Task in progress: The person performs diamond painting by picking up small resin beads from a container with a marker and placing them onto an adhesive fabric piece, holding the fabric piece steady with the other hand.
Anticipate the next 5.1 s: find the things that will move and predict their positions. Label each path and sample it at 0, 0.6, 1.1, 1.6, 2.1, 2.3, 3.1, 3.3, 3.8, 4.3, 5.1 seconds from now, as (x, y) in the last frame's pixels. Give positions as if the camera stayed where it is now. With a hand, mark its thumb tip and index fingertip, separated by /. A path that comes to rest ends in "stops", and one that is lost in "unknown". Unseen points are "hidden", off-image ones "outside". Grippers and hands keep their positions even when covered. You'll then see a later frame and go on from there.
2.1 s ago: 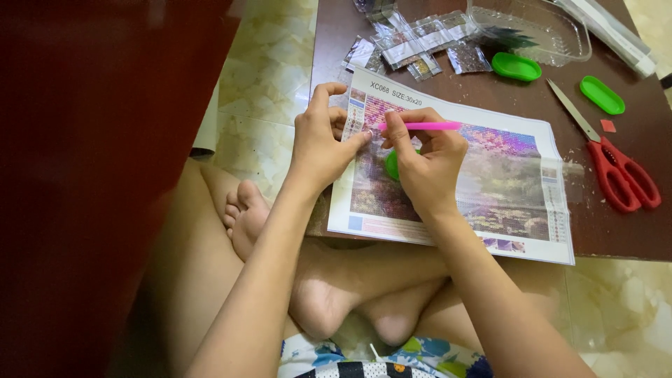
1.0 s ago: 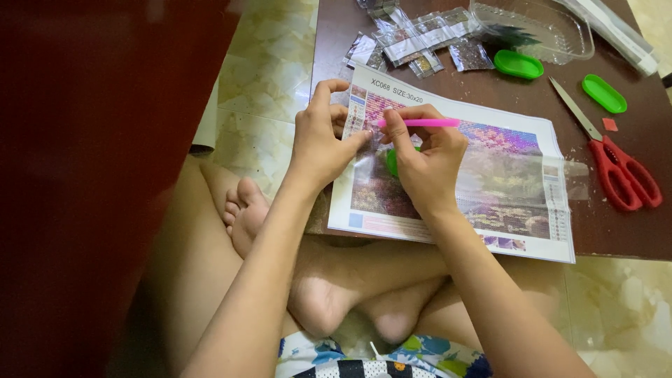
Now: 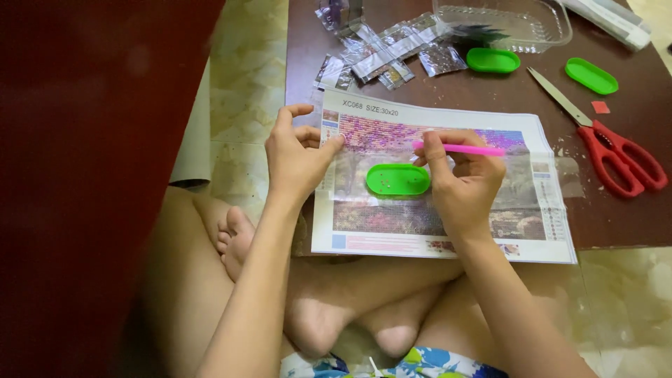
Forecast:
pink diamond painting pen: (458, 149) (453, 148) (451, 149) (450, 148) (451, 147) (452, 147) (453, 162) (451, 161) (418, 161) (419, 155) (381, 134)
printed diamond painting canvas: (441, 182) (438, 183) (437, 184) (436, 183) (435, 182) (436, 183) (432, 181) (432, 182) (429, 182) (425, 179) (425, 178)
left hand: (337, 143)/(311, 112) (337, 143)/(310, 112) (338, 144)/(310, 110) (337, 144)/(307, 109) (334, 143)/(307, 109) (334, 144)/(306, 109) (334, 143)/(307, 110) (334, 144)/(306, 111) (319, 133)/(307, 112) (335, 138)/(303, 109) (333, 155)/(302, 106)
right hand: (428, 133)/(424, 143) (423, 134)/(420, 143) (421, 136)/(418, 145) (421, 136)/(418, 145) (420, 134)/(418, 143) (419, 135)/(418, 144) (420, 150)/(419, 159) (426, 149)/(418, 160) (390, 153)/(392, 168) (390, 147)/(391, 163) (348, 129)/(349, 137)

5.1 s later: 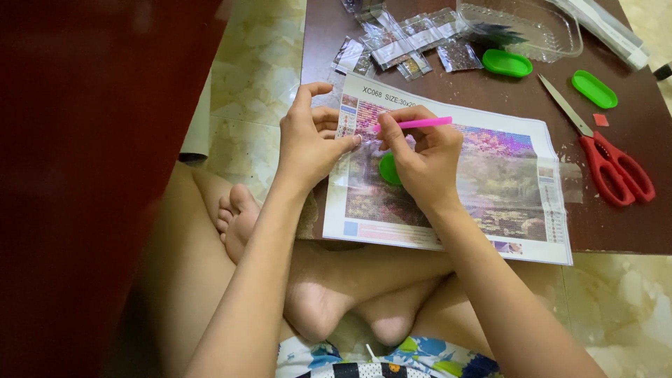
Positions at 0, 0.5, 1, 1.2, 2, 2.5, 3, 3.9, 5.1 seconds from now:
pink diamond painting pen: (414, 124) (411, 124) (408, 123) (412, 123) (479, 140) (487, 152) (454, 177) (453, 170) (463, 155)
green oval bead tray: (391, 169) (391, 169) (391, 169) (391, 169) (391, 169) (391, 169) (413, 175) (409, 164) (386, 169)
right hand: (381, 115)/(380, 124) (379, 116)/(378, 125) (379, 117)/(377, 124) (381, 114)/(380, 124) (454, 129)/(445, 144) (461, 138)/(450, 154) (413, 196)/(426, 161) (407, 184)/(426, 154) (436, 150)/(430, 160)

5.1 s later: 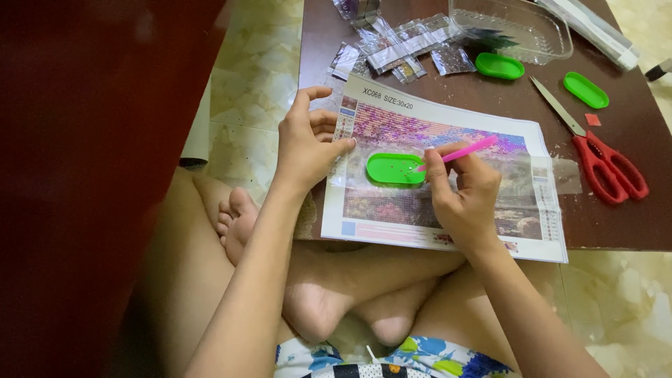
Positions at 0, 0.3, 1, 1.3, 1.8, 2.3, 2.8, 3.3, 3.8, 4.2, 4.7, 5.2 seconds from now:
pink diamond painting pen: (456, 155) (451, 156) (415, 120) (411, 127) (406, 129) (405, 129) (406, 129) (404, 129) (401, 127) (401, 126) (394, 126) (395, 126)
right hand: (430, 151)/(424, 161) (425, 152)/(422, 163) (382, 119)/(381, 123) (379, 126)/(379, 127) (375, 127)/(375, 127) (374, 126)/(375, 129) (376, 127)/(377, 129) (373, 126)/(374, 127) (371, 127)/(371, 127) stops

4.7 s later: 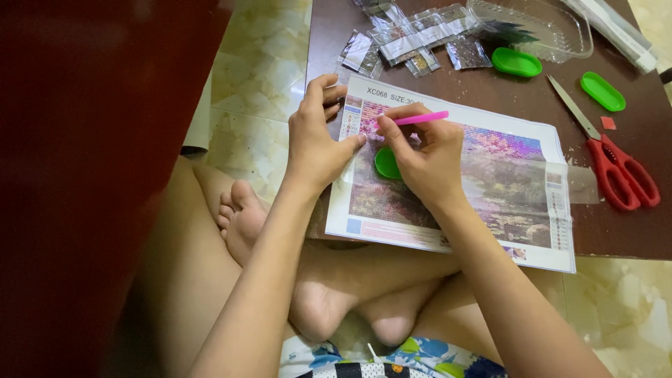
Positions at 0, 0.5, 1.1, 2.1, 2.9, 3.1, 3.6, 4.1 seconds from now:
pink diamond painting pen: (412, 120) (413, 120) (410, 120) (407, 124) (479, 126) (480, 144) (467, 148) (450, 120)
right hand: (382, 119)/(381, 121) (384, 118)/(382, 120) (379, 120)/(379, 120) (376, 121)/(379, 123) (441, 121)/(437, 128) (450, 138)/(445, 147) (436, 145)/(434, 154) (411, 118)/(409, 127)

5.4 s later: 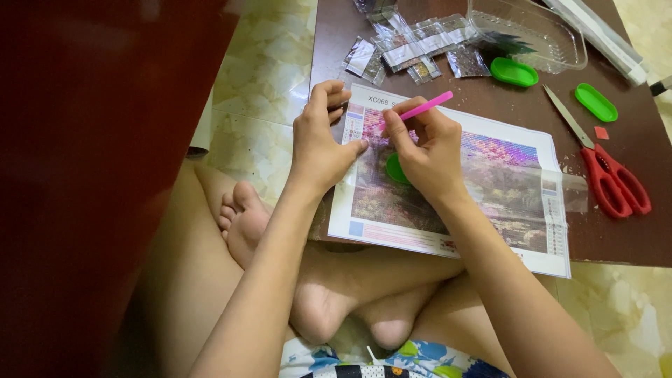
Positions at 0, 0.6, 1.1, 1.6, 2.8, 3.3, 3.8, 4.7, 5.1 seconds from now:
pink diamond painting pen: (417, 110) (415, 112) (459, 97) (522, 131) (499, 140) (490, 142) (476, 148) (438, 113) (422, 111)
printed diamond painting canvas: (449, 181) (449, 182) (454, 182) (474, 178) (462, 176) (459, 175) (456, 174) (451, 172) (450, 173)
left hand: (365, 145)/(340, 86) (366, 147)/(340, 87) (366, 136)/(340, 87) (382, 138)/(375, 101) (371, 130)/(349, 108) (375, 142)/(350, 103) stops
right hand: (387, 111)/(385, 120) (387, 115)/(385, 122) (426, 92)/(420, 102) (501, 116)/(489, 122) (466, 135)/(459, 143) (459, 135)/(452, 147) (449, 142)/(443, 152) (405, 110)/(402, 116) (391, 110)/(389, 113)

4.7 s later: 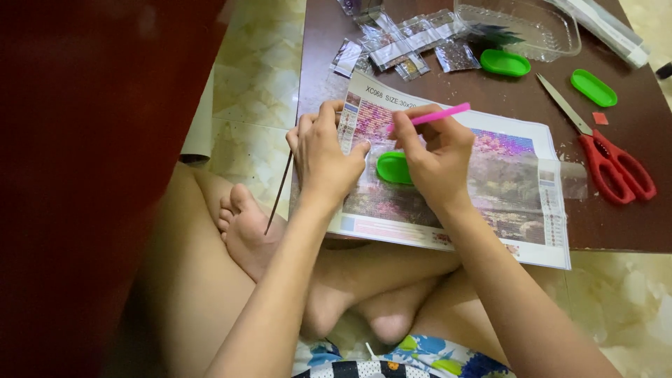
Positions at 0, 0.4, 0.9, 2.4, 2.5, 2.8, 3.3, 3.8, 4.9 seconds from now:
pink diamond painting pen: (429, 118) (414, 115) (412, 114) (473, 135) (477, 145) (490, 145) (482, 145) (463, 118) (416, 117)
right hand: (397, 115)/(394, 121) (383, 115)/(382, 118) (382, 114)/(381, 119) (441, 130)/(435, 136) (449, 139)/(441, 146) (466, 138)/(454, 148) (458, 137)/(448, 148) (428, 111)/(424, 121) (386, 117)/(385, 121)

